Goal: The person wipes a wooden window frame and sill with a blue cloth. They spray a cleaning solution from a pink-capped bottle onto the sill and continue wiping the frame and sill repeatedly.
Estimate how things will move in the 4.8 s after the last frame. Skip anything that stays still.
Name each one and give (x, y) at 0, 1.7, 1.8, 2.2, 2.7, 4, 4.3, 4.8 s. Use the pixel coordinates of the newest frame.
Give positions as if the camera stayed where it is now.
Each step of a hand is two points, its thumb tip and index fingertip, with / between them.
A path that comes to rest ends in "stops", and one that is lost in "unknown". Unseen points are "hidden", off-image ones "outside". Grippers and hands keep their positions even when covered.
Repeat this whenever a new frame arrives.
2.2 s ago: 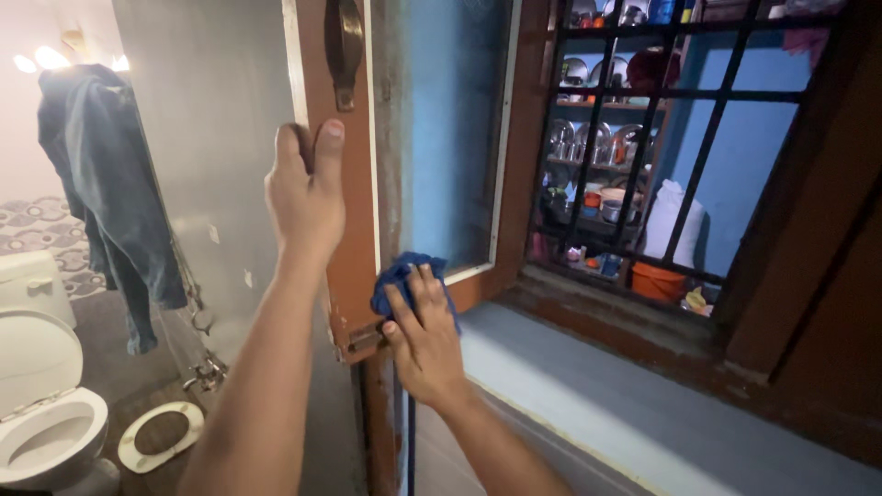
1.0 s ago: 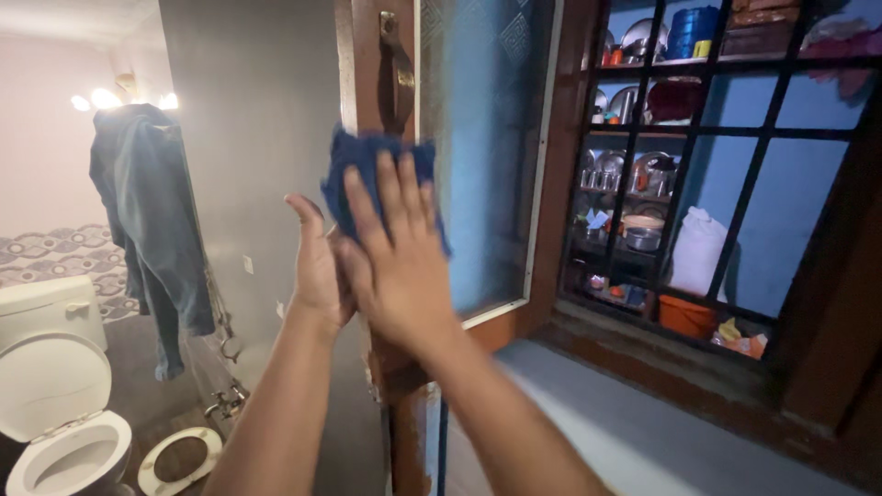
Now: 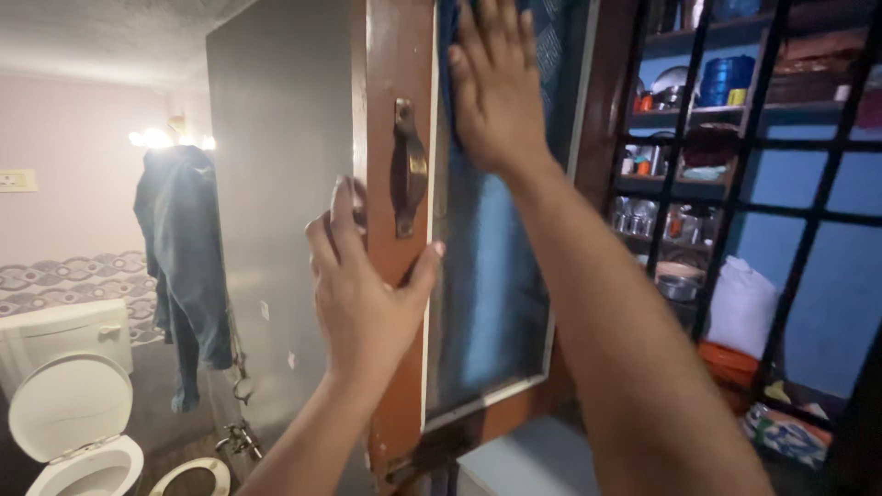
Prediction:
blue cloth: (475, 55) hidden outside outside (475, 164) (439, 418) (454, 261) (349, 307)
left hand: (437, 253)/(344, 188) (420, 221)/(375, 199) (419, 220)/(374, 198) (423, 222)/(375, 201) (422, 223)/(367, 201) (413, 235)/(349, 198) (413, 233)/(346, 193) (247, 222)/(359, 229)

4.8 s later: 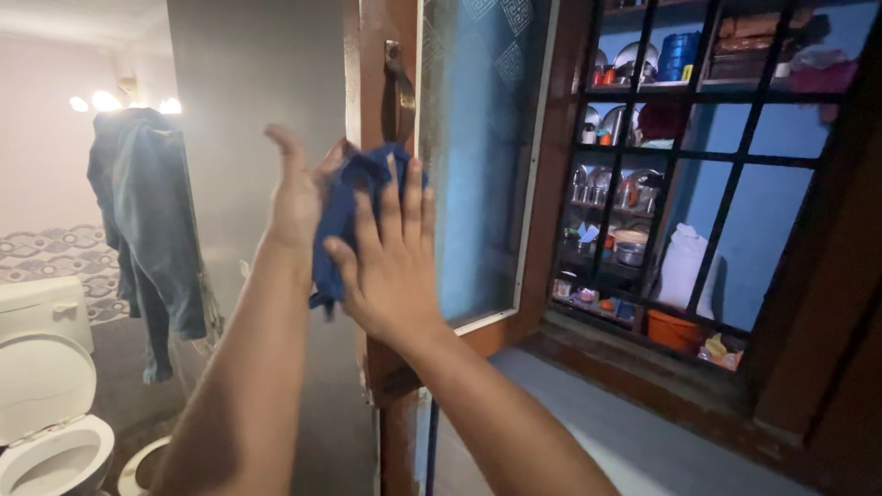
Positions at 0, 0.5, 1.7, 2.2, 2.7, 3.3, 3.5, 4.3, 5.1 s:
blue cloth: (361, 207) (367, 332) (483, 342) (470, 360) (392, 426) (385, 187) (381, 264) (398, 404) (305, 205)
left hand: (269, 126)/(365, 144) (352, 221)/(339, 189) (403, 274)/(378, 261) (409, 272)/(375, 259) (409, 276)/(379, 260) (321, 257)/(332, 227) (310, 278)/(324, 248) (376, 360)/(378, 363) (240, 162)/(285, 150)
right hand: (336, 242)/(365, 188) (373, 398)/(367, 337) (489, 331)/(502, 330) (506, 333)/(469, 312) (416, 395)/(395, 384) (374, 249)/(383, 191) (355, 311)/(360, 266) (419, 373)/(402, 366) (376, 293)/(416, 227)

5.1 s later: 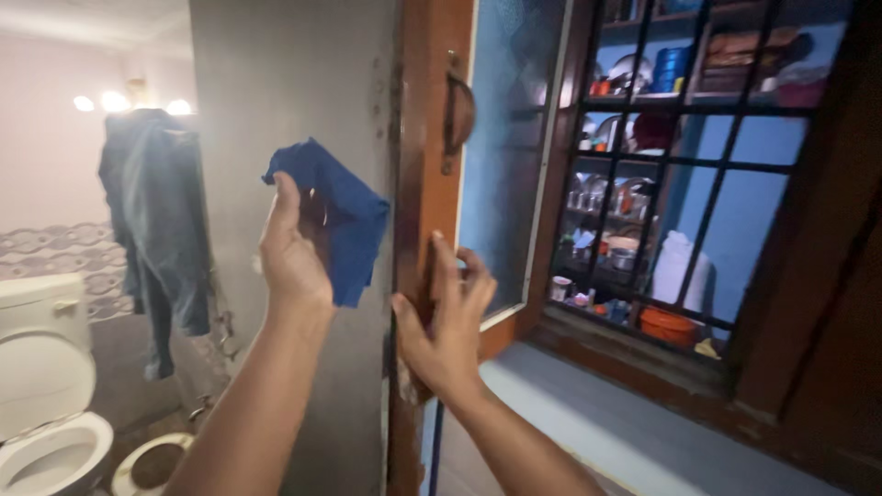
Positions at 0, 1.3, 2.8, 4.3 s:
blue cloth: (335, 218) (685, 282) (551, 260) (528, 54)
wooden window shutter with glass pane: (499, 131) (669, 112) (560, 120) (484, 128)
left hand: (277, 177)/(317, 165) (689, 314)/(653, 244) (574, 305)/(561, 221) (427, 253)/(415, 199)
right hand: (399, 303)/(441, 240) (803, 286)/(695, 241) (565, 305)/(565, 284) (512, 66)/(521, 23)

